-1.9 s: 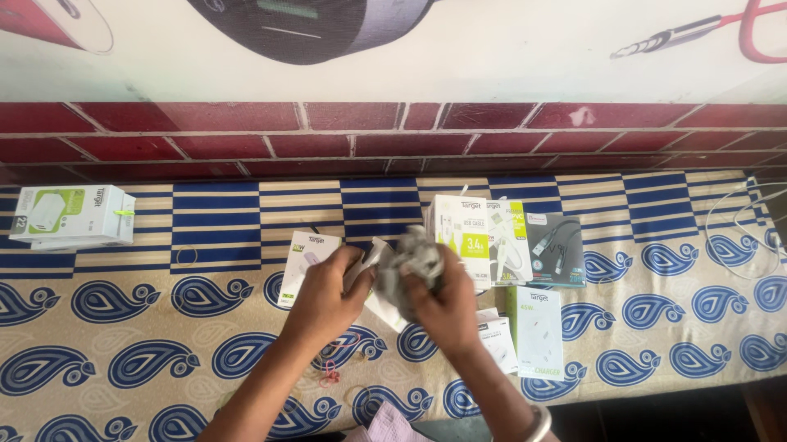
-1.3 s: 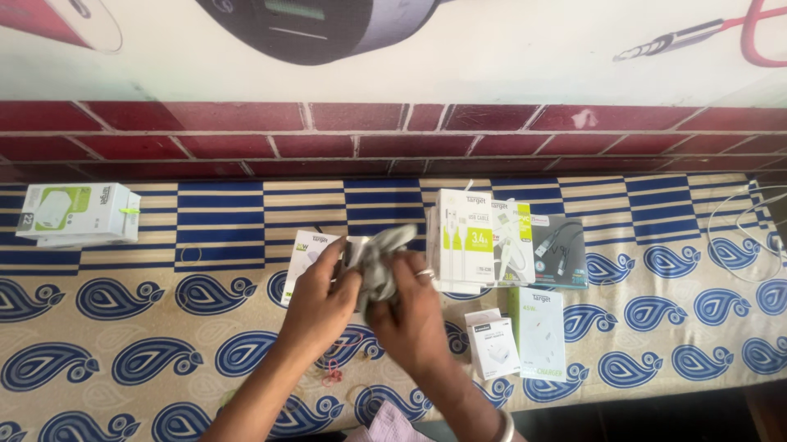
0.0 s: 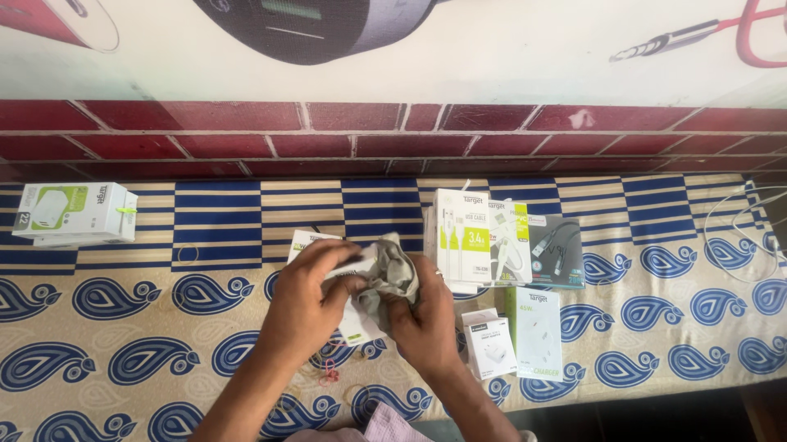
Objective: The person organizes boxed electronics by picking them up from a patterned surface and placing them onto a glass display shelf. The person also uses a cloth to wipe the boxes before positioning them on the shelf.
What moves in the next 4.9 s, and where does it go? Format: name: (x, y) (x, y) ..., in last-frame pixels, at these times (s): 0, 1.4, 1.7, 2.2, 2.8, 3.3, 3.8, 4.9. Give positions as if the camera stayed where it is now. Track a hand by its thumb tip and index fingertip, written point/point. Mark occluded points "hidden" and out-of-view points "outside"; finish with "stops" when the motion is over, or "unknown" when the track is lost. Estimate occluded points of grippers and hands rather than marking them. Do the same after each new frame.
grey cloth: (387, 273) (386, 267) (369, 299) (421, 329) (427, 315) (404, 298) (391, 316) (356, 273)
white Target 20W charger box: (357, 301) (354, 306) (356, 298) (368, 300) (370, 296) (360, 299) (313, 271) (327, 251)
white Target 20W charger box: (305, 249) (305, 249) (305, 249) (305, 249) (305, 249) (305, 249) hidden (336, 236)
left hand: (361, 279)/(359, 249) (323, 245)/(350, 236) (328, 248)/(359, 239) (344, 259)/(337, 237) (374, 277)/(366, 251) (360, 260)/(347, 238) (295, 235)/(297, 233) (355, 269)/(287, 203)
right hand: (398, 295)/(393, 263) (387, 275)/(387, 244) (364, 311)/(367, 277) (401, 310)/(403, 303) (402, 313)/(409, 299) (380, 308)/(382, 294) (388, 313)/(404, 294) (334, 333)/(377, 262)

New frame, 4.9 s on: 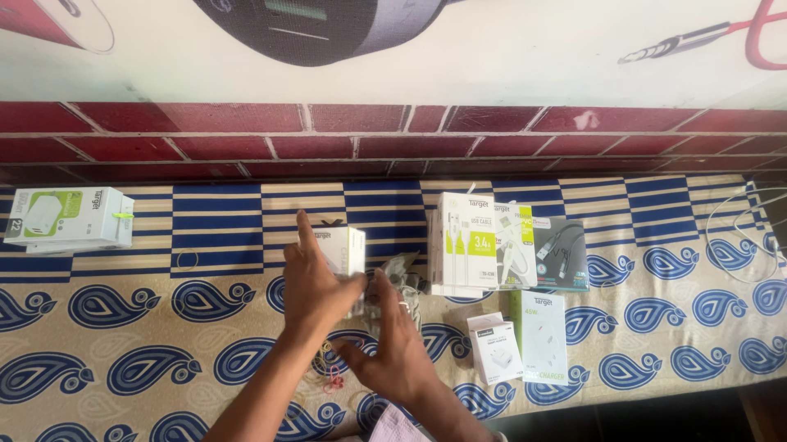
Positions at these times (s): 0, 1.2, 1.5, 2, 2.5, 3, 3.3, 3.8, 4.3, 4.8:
white Target 20W charger box: (334, 260) (350, 285) (349, 287) (322, 279) (312, 283) (315, 289) (321, 297) (341, 300) (343, 300) (354, 301)
thin yellow rubber band: hidden hidden hidden hidden hidden hidden hidden (384, 278) (395, 277) (395, 252)
left hand: (363, 278)/(293, 211) (331, 257)/(319, 227) (329, 265)/(338, 249) (296, 257)/(307, 239) (290, 259)/(302, 250) (293, 265)/(308, 254) (300, 264)/(324, 260) (326, 272)/(330, 238) (335, 276)/(325, 235) (356, 298)/(342, 243)
right hand: (342, 345)/(385, 272) (369, 312)/(395, 264) (374, 308)/(392, 261) (353, 358)/(351, 353) (303, 407)/(304, 396) (336, 339)/(330, 346) (372, 300)/(368, 293) (387, 269)/(387, 272) (405, 282)/(381, 260) (373, 294)/(401, 213)

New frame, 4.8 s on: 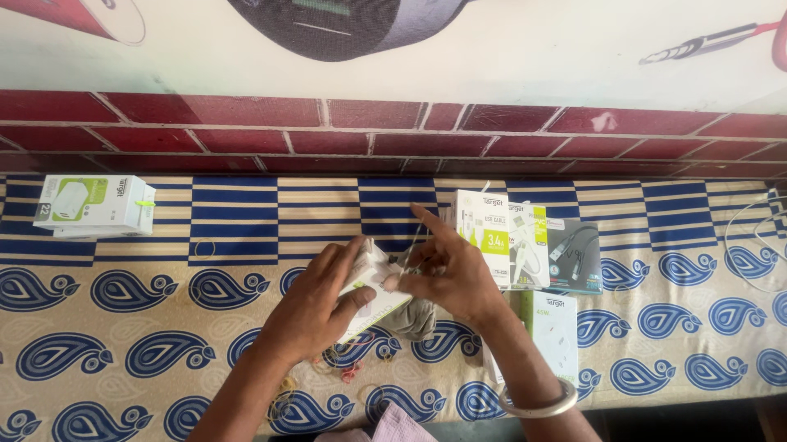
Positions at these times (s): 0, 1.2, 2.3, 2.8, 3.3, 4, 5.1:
white Target 20W charger box: (369, 292) (379, 283) (399, 273) (407, 260) (406, 234) (395, 185) hidden
thin yellow rubber band: (411, 246) (387, 277) hidden (407, 252) (406, 229) (395, 178) hidden
left hand: (371, 289)/(358, 235) (367, 260)/(356, 222) (385, 253)/(364, 220) (386, 241)/(373, 194) (383, 258)/(365, 199) (368, 225)/(347, 163) unknown
right hand: (388, 286)/(417, 207) (405, 313)/(379, 254) (452, 236)/(410, 237) (444, 246)/(421, 229) (432, 263)/(433, 221) (423, 237)/(428, 184) unknown

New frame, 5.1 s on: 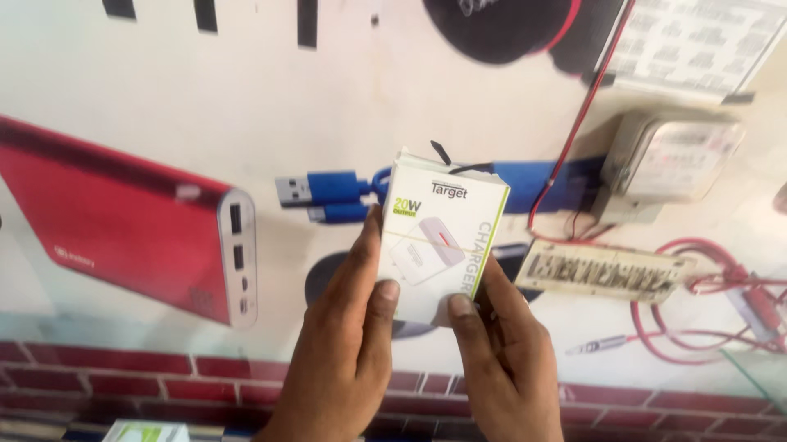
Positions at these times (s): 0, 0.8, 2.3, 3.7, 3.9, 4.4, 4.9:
white Target 20W charger box: (437, 243) outside outside outside outside outside outside
thin yellow rubber band: (437, 243) outside hidden hidden hidden hidden hidden
left hand: (394, 284)/(379, 214) outside outside outside outside outside outside
right hand: (459, 302)/(470, 248) (607, 56)/outside outside outside outside outside outside

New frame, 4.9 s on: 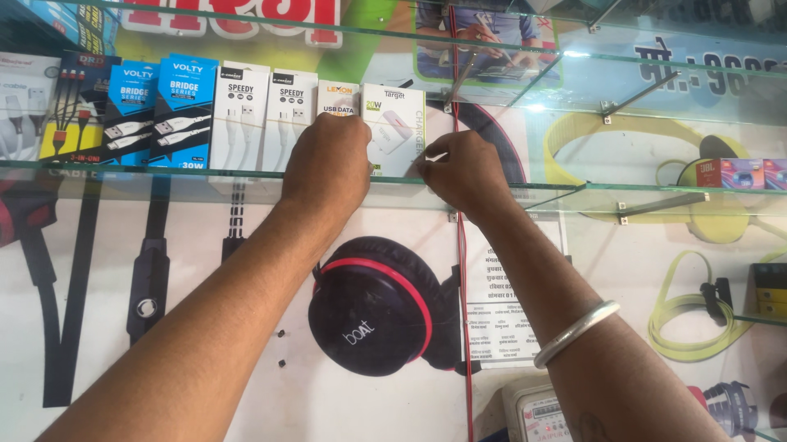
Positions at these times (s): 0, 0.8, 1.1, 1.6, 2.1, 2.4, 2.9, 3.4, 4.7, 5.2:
white Target 20W charger box: (393, 130) (394, 133) (393, 131) (394, 131) (397, 131) (399, 131) (401, 134) (398, 132) (403, 157) hidden
left hand: (354, 153)/(359, 152) (356, 159)/(360, 158) (357, 157)/(358, 161) (348, 160)/(358, 166) (347, 161)/(357, 165) (351, 159)/(359, 163) (353, 162)/(358, 165) (351, 155)/(357, 159) (356, 326)/(393, 286) outside
right hand: (420, 164)/(429, 155) (421, 167)/(429, 158) (424, 165)/(426, 149) (435, 170)/(424, 172) (436, 171)/(425, 176) (435, 169)/(426, 178) (434, 172)/(428, 181) (435, 170)/(427, 178) (568, 312)/(493, 269) outside

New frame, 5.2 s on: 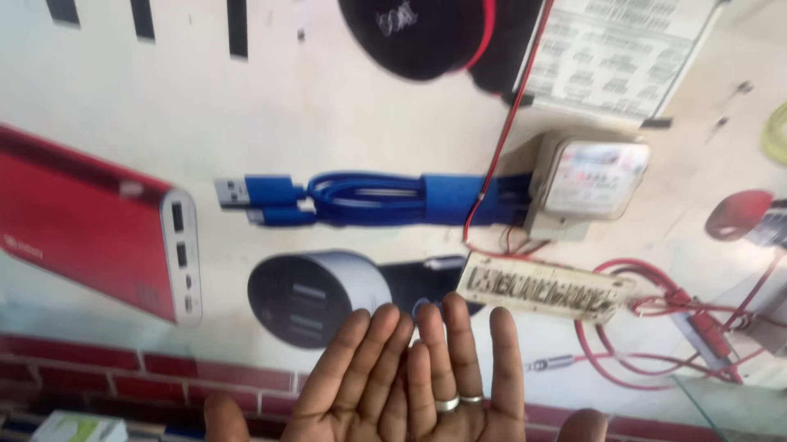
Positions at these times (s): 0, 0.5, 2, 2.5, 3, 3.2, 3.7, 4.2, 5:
left hand: (218, 388)/(367, 321) (263, 301)/(377, 254) outside/(379, 436) outside outside outside outside outside outside
right hand: (611, 358)/(504, 263) (565, 336)/(469, 261) outside/(398, 434) outside outside outside outside outside outside

